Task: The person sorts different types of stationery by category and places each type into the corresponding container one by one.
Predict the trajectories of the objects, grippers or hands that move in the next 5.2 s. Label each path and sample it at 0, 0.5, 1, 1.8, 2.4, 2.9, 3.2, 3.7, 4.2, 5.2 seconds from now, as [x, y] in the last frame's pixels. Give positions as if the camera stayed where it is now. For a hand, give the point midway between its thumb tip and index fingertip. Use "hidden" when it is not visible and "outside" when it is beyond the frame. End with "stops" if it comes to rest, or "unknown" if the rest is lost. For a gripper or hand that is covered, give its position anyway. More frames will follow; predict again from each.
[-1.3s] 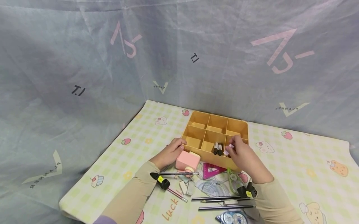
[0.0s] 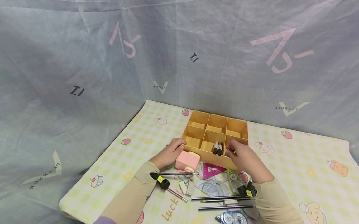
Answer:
magenta triangle ruler: [212, 170] [212, 170] [212, 170] [207, 176] hidden hidden hidden hidden [204, 173] [198, 149]
right hand: [227, 152] [226, 149] [208, 168] [205, 178] [207, 182] [208, 181] [207, 184] [204, 182] [205, 172] [204, 150]

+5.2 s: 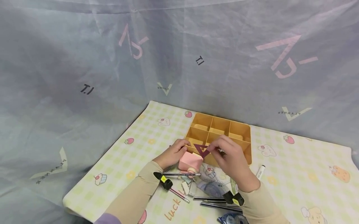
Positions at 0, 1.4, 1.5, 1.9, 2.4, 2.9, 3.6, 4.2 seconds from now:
magenta triangle ruler: [203, 150] [193, 139] [191, 141] [191, 147] [193, 146] [195, 143] stops
right hand: [209, 150] [201, 141] [199, 143] [197, 149] [199, 151] [197, 152] [193, 156] [194, 176]

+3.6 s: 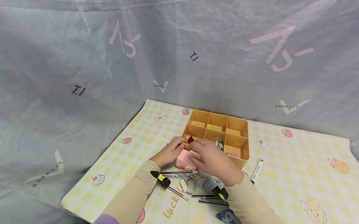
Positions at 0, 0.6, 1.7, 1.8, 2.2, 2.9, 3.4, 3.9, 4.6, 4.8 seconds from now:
right hand: [189, 154] [191, 174] [187, 168] stops

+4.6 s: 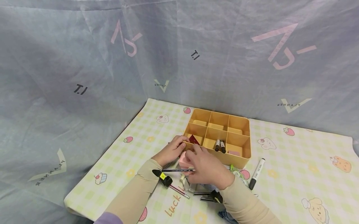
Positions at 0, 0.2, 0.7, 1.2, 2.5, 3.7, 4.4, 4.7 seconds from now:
pink crank pencil sharpener: [187, 161] [187, 161] [187, 162] [200, 153] [240, 122] [242, 123] [237, 125] [236, 126]
right hand: [189, 169] [189, 169] [191, 167] [202, 156] [244, 126] [241, 126] [236, 129] [235, 130]

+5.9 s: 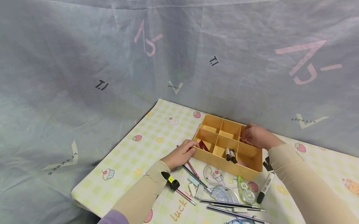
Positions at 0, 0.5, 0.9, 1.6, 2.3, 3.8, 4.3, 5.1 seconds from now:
white marker with black cap: [265, 188] [265, 188] [265, 188] [265, 191] [274, 200] [231, 155] [222, 152] [222, 152]
right hand: [245, 141] [254, 145] [274, 176] [264, 187] [265, 184] [229, 153] [225, 152] [257, 153]

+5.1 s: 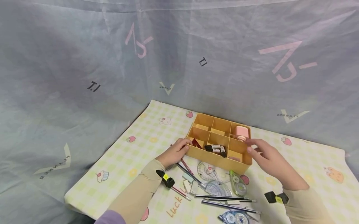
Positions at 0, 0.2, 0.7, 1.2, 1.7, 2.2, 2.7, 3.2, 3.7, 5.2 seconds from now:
green correction tape dispenser: [238, 185] [238, 185] [238, 185] [236, 180] [236, 178] [245, 157] [236, 147] hidden hidden [231, 156]
right hand: [246, 147] [251, 161] [239, 179] [237, 186] [240, 185] [245, 163] [237, 151] [232, 157] [233, 154] [218, 208]

